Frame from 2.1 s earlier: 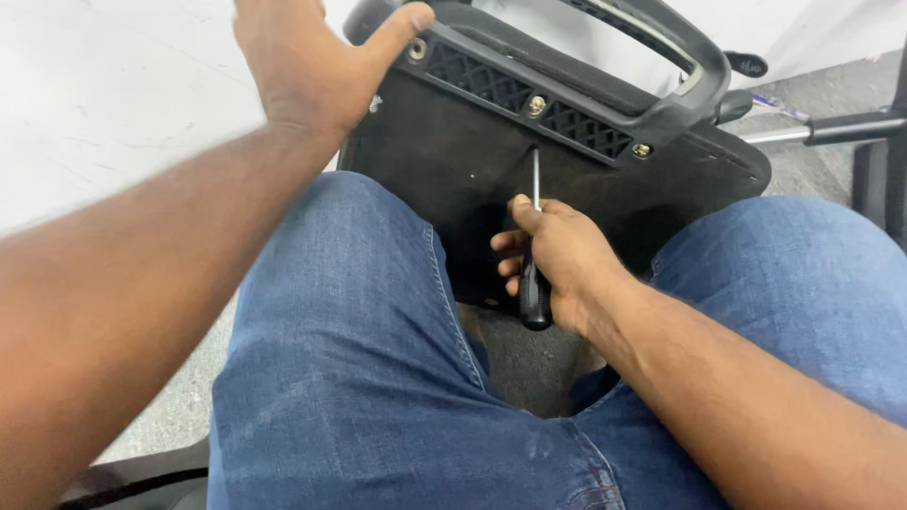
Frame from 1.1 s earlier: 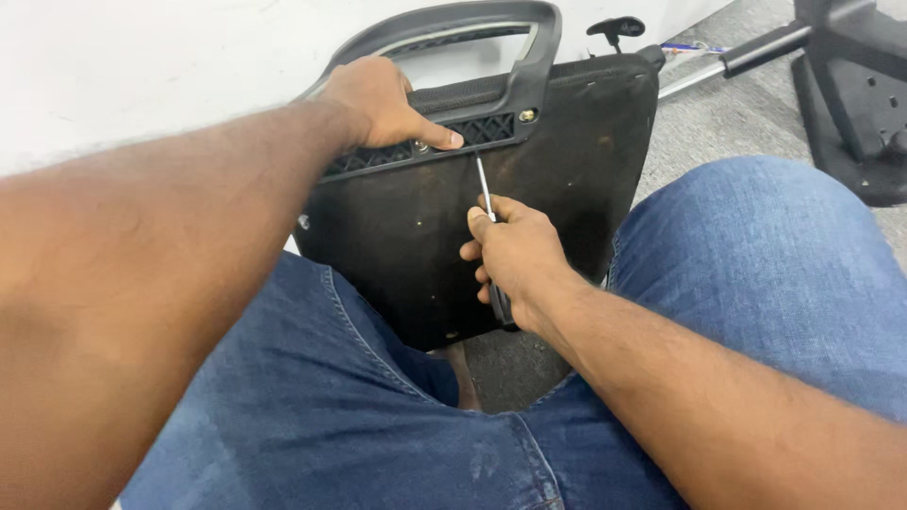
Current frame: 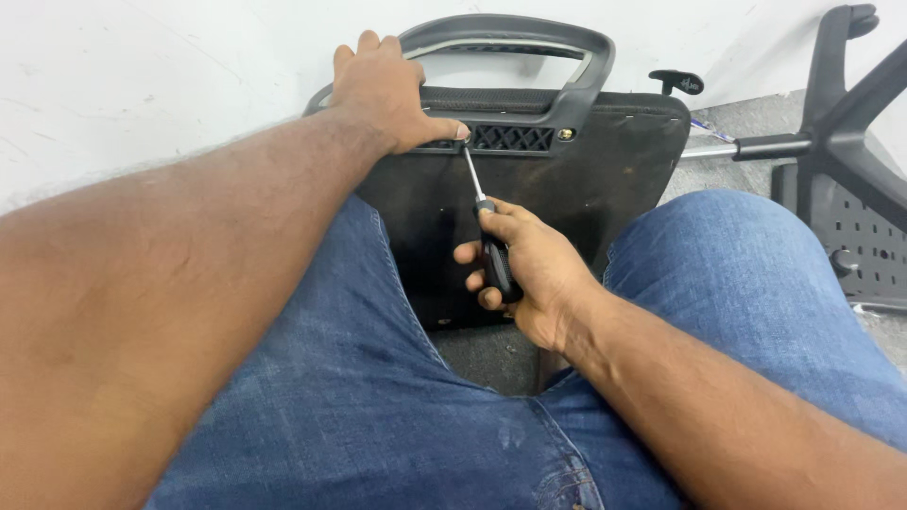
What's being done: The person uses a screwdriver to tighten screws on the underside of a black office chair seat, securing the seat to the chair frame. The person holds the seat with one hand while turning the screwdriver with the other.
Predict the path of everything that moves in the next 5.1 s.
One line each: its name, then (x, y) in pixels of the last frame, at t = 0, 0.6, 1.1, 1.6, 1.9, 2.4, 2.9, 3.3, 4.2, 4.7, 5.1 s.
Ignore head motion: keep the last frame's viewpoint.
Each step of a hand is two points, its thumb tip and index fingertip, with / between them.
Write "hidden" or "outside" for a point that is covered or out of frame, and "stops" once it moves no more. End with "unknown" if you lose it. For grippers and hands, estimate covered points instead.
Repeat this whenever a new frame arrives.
black-handled screwdriver: (490, 229) (488, 224) (490, 219) (490, 216) (498, 205) (490, 207) (497, 201) (491, 206) (501, 197) (480, 198) (486, 191)
left hand: (463, 142)/(412, 92) (450, 148)/(423, 85) (459, 146)/(428, 88) (458, 147)/(430, 89) stops
right hand: (490, 211)/(475, 203) (495, 206)/(472, 202) (498, 198)/(477, 207) (500, 188)/(483, 206) (504, 181)/(484, 186) (494, 177)/(481, 183) (495, 173)/(480, 182) (486, 185)/(475, 172) (514, 170)/(487, 180) (457, 221)/(474, 171) (460, 199)/(462, 160)

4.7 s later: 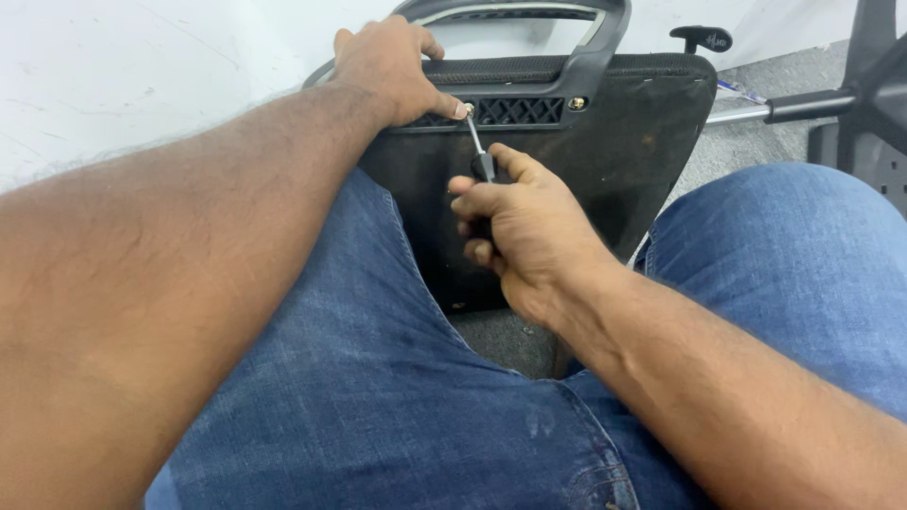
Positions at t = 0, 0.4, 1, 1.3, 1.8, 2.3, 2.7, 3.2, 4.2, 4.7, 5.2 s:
black-handled screwdriver: (486, 178) (492, 171) (521, 162) (501, 166) (491, 170) (482, 165) (481, 161) (504, 170) (479, 181) (478, 169) (505, 167)
left hand: (463, 121)/(433, 59) (453, 124)/(438, 58) (451, 124)/(439, 58) (451, 125)/(438, 59) (451, 123)/(439, 58) (452, 123)/(438, 58) (451, 123)/(437, 56) (452, 124)/(439, 56) (485, 122)/(482, 146) (480, 122)/(487, 137) (484, 104)/(468, 122)
right hand: (461, 205)/(479, 149) (463, 180)/(466, 137) (543, 125)/(506, 143) (492, 155)/(484, 148) (469, 201)/(488, 128) (489, 212)/(485, 137) (485, 230)/(487, 159) (503, 139)/(486, 151) (510, 142)/(461, 170) (448, 178)/(442, 183) (501, 152)/(494, 158)

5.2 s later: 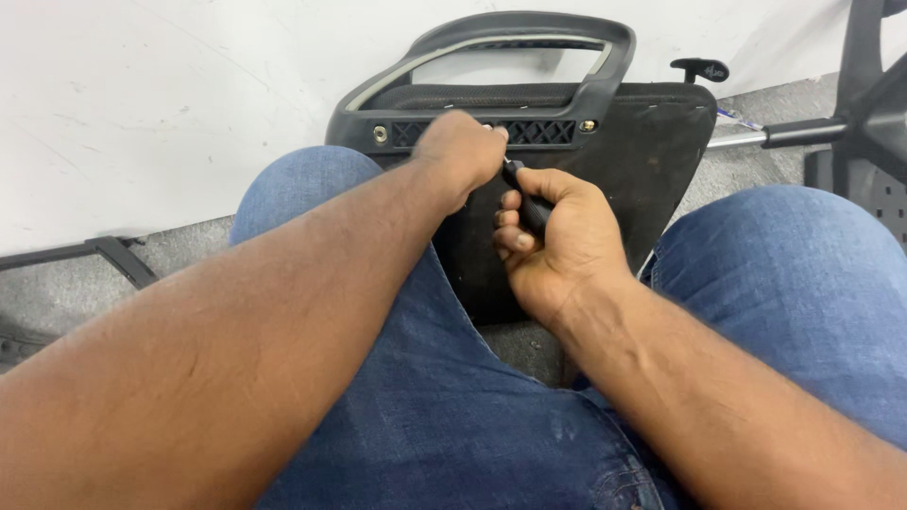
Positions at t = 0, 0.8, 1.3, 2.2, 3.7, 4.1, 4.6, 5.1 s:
black-handled screwdriver: (520, 183) (501, 200) (511, 204) (509, 184) (503, 218) (505, 216) (497, 200) (501, 212)
black office chair seat with armrest: (516, 201) (505, 188) (501, 195) (499, 193) (520, 201) stops
left hand: (495, 128)/(479, 144) (464, 163)/(433, 115) (470, 168)/(435, 124) (477, 160)/(421, 115) (474, 140)/(443, 88) (472, 141)/(443, 89) (468, 142)/(452, 86) (471, 150)/(454, 90)
right hand: (517, 169)/(510, 175) (491, 220)/(512, 168) (498, 197)/(498, 205) (502, 195)/(511, 161) (508, 206)/(494, 236) (502, 214)/(489, 219) (482, 220)/(491, 198) (486, 217)/(493, 206)

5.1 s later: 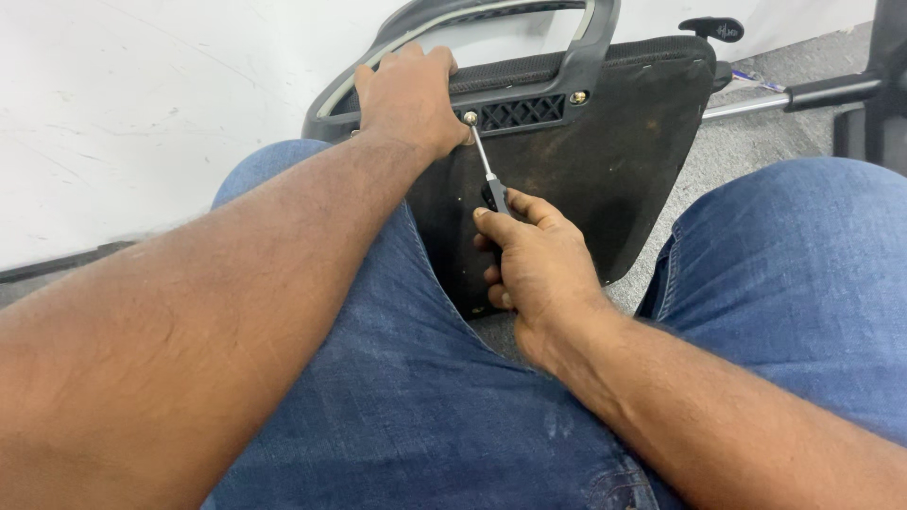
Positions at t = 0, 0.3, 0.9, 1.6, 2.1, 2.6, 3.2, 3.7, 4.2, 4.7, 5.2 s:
black-handled screwdriver: (497, 204) (496, 202) (492, 189) (499, 192) (495, 175) (491, 190) (483, 197) (507, 172) (497, 186) (523, 202) (630, 180)
black office chair seat with armrest: (510, 187) (510, 188) (505, 184) (508, 189) (508, 189) (508, 189) (508, 189) (508, 189) (508, 189) (508, 189) (544, 181)
left hand: (469, 138)/(449, 74) (466, 132)/(448, 75) (464, 129)/(432, 79) (474, 134)/(470, 153) (484, 130)/(492, 149) (484, 122)/(487, 137) (481, 127)/(490, 128) (478, 128)/(491, 130) (491, 123)/(503, 139) (518, 132)/(517, 153) (579, 96)/(547, 60)
right hand: (480, 211)/(490, 198) (484, 207)/(479, 195) (489, 180)/(478, 156) (491, 166)/(481, 179) (480, 183)/(471, 172) (503, 163)/(487, 179) (475, 173)/(471, 165) (502, 194)/(501, 170) (502, 169)/(488, 187) (522, 189)/(510, 198) (636, 162)/(609, 188)

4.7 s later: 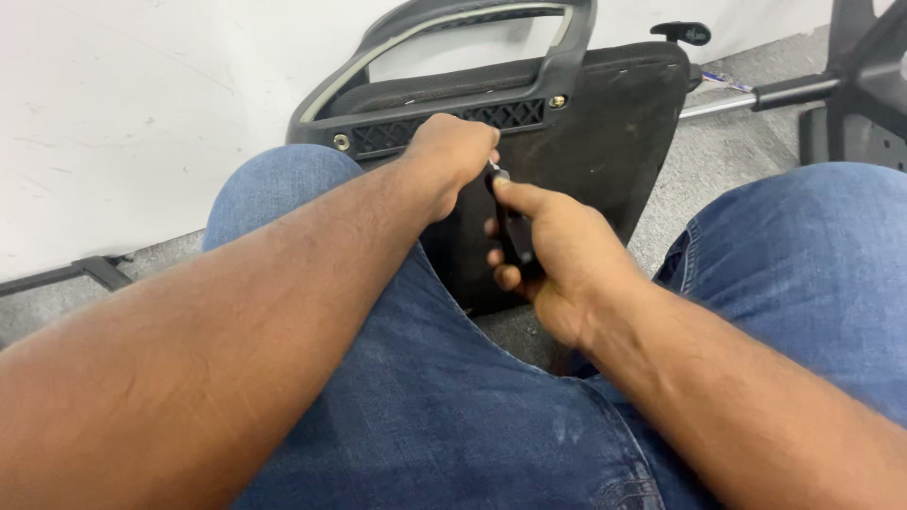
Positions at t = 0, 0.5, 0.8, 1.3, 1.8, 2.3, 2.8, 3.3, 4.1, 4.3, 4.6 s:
black-handled screwdriver: (506, 204) (608, 180) (604, 182) (595, 180) (610, 165) (620, 155) (617, 159) (619, 153) (609, 157) (614, 154) (628, 156)
black office chair seat with armrest: (496, 188) (525, 183) (531, 176) (530, 178) (530, 174) (538, 196) stops
left hand: (499, 135)/(499, 155) (557, 99)/(525, 65) (557, 109)/(526, 81) (553, 107)/(535, 68) (555, 103)/(532, 69) (577, 106)/(556, 128) (580, 104)/(582, 132) (577, 105)/(586, 129) stops
right hand: (505, 192)/(493, 201) (614, 163)/(589, 188) (610, 169)/(587, 193) (600, 179)/(583, 194) (618, 155)/(607, 179) (618, 155)/(626, 147) (629, 146)/(604, 150) (612, 164)/(618, 143) (632, 141)/(608, 144) (622, 143)/(611, 146) (675, 134)/(638, 160)

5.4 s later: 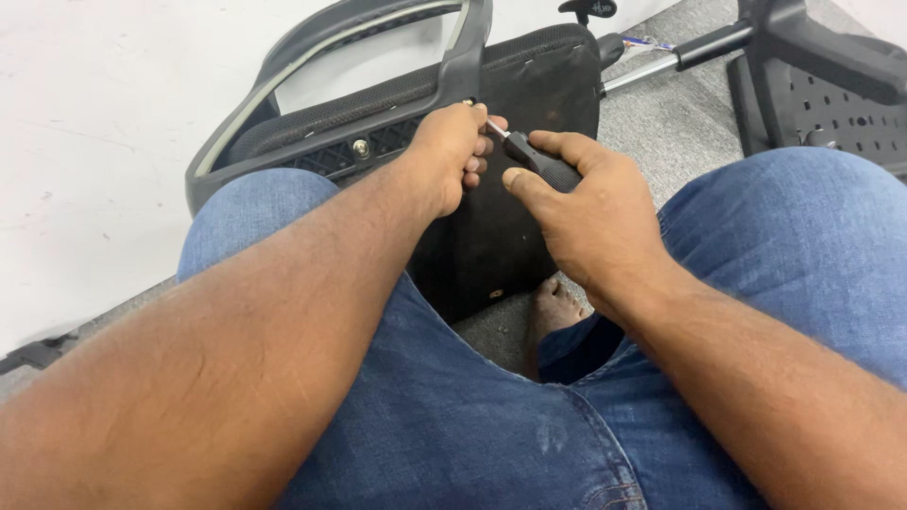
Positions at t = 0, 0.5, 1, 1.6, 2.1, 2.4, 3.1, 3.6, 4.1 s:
black-handled screwdriver: (526, 152) (529, 149) (539, 136) (536, 143) (534, 148) (529, 154) (540, 147) (534, 146) (532, 140)
right hand: (511, 179)/(527, 146) (526, 191)/(538, 137) (580, 114)/(550, 137) (538, 143)/(536, 138) (531, 167)/(537, 143) (531, 197)/(541, 154) (636, 100)/(552, 149) (530, 148)/(537, 135) (552, 117)/(546, 125)

